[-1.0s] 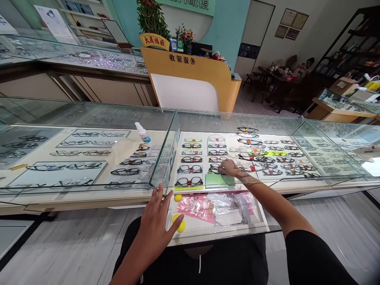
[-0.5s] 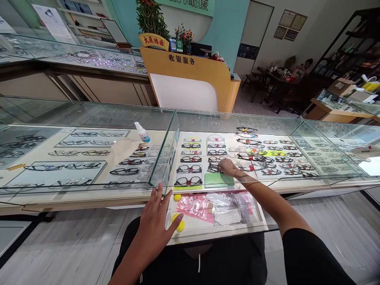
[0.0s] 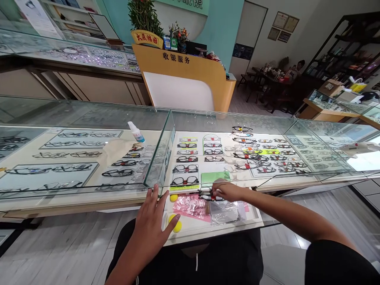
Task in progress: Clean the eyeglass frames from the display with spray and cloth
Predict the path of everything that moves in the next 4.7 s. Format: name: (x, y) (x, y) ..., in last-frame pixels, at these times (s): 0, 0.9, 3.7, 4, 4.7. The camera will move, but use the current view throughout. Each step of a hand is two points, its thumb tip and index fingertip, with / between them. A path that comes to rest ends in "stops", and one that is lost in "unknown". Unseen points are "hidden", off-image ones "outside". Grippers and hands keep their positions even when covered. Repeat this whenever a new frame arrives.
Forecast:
black eyeglasses with red tag: (211, 197) (215, 161) (218, 163) stops
brown eyeglasses with red tag: (210, 192) (214, 156) stops
thin dark eyeglasses: (214, 159) hidden hidden (207, 178) (212, 147)
black round eyeglasses: (213, 152) hidden hidden (206, 176) (211, 138)
left hand: (176, 213)/(169, 190) (175, 214)/(168, 193) (173, 210)/(160, 190) stops
right hand: (213, 194)/(214, 198) (220, 158)/(220, 161) unknown

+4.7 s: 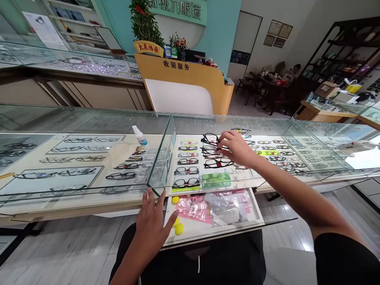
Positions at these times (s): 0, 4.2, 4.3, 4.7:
clear pinkish eyeglasses: hidden hidden (206, 181) (197, 209)
left hand: (174, 210)/(164, 191) (170, 205)/(152, 189) stops

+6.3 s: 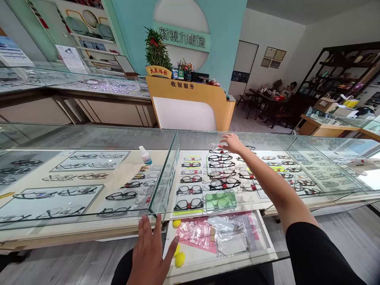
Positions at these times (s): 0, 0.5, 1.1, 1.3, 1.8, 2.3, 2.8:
black eyeglasses with red tag: (189, 204) (189, 204) (189, 204) (186, 203) (187, 200) (186, 214) (189, 243)
dark purple eyeglasses with red tag: (189, 190) (189, 190) (189, 190) (185, 192) (185, 190) (186, 201) (189, 217)
left hand: (172, 235)/(157, 215) (175, 237)/(160, 215) (174, 239)/(159, 217) (175, 239)/(160, 217) (175, 239)/(160, 217) (172, 238)/(159, 217) (163, 239)/(156, 218)
right hand: (221, 146)/(220, 143) (197, 245)/(197, 245) (189, 207)/(191, 202) (189, 204)/(191, 201) (189, 202)/(189, 200) (191, 214)/(190, 213) (199, 242)/(195, 242)

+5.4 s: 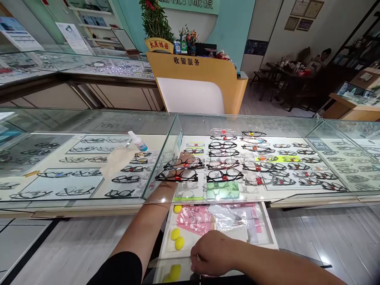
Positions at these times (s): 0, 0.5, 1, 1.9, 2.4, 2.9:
black oval eyeglasses: hidden hidden hidden (192, 174) (190, 150) (187, 153)
clear eyeglasses with red tag: hidden hidden hidden (195, 164) (189, 139) (189, 138)
right hand: (192, 274)/(200, 270) (194, 273)/(199, 267) (198, 282)/(203, 273) outside/(205, 276) stops

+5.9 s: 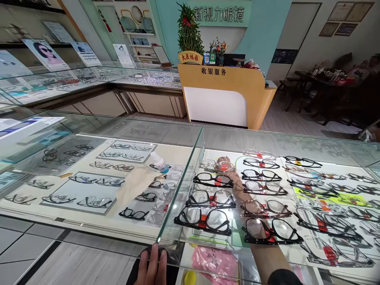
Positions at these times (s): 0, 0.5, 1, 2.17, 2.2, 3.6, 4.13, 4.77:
gray translucent eyeglasses: hidden hidden (206, 248) (214, 151) (214, 151) (220, 153) stops
white drawer with wooden front: (237, 272) (237, 272) (237, 272) (237, 272) (237, 272) (246, 280) outside outside

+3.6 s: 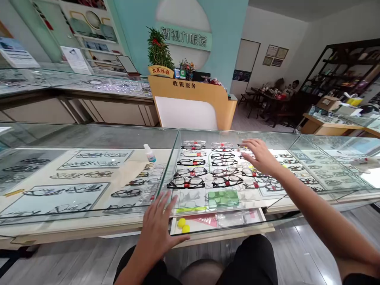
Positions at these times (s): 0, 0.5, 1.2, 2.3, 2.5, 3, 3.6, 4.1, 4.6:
dark purple eyeglasses with red tag: (191, 172) (191, 172) (191, 172) (191, 172) (191, 172) (191, 172) (189, 172) (190, 167) (194, 163)
white drawer with wooden front: (217, 220) (217, 217) (213, 202) hidden hidden hidden hidden hidden hidden
left hand: (188, 231)/(177, 196) (175, 217)/(162, 184) (171, 208)/(159, 184) (154, 156)/(137, 153) (155, 144)/(128, 142) (188, 134)/(182, 139) (191, 170)/(190, 171) (191, 163)/(190, 165) (192, 165)/(189, 165)
right hand: (242, 154)/(239, 148) (277, 172)/(277, 169) (272, 171)/(276, 165) (273, 172)/(277, 166) (273, 171)/(276, 167) (229, 176)/(227, 176) (187, 185)/(187, 184) (189, 177)/(190, 179) (221, 182)/(221, 183)

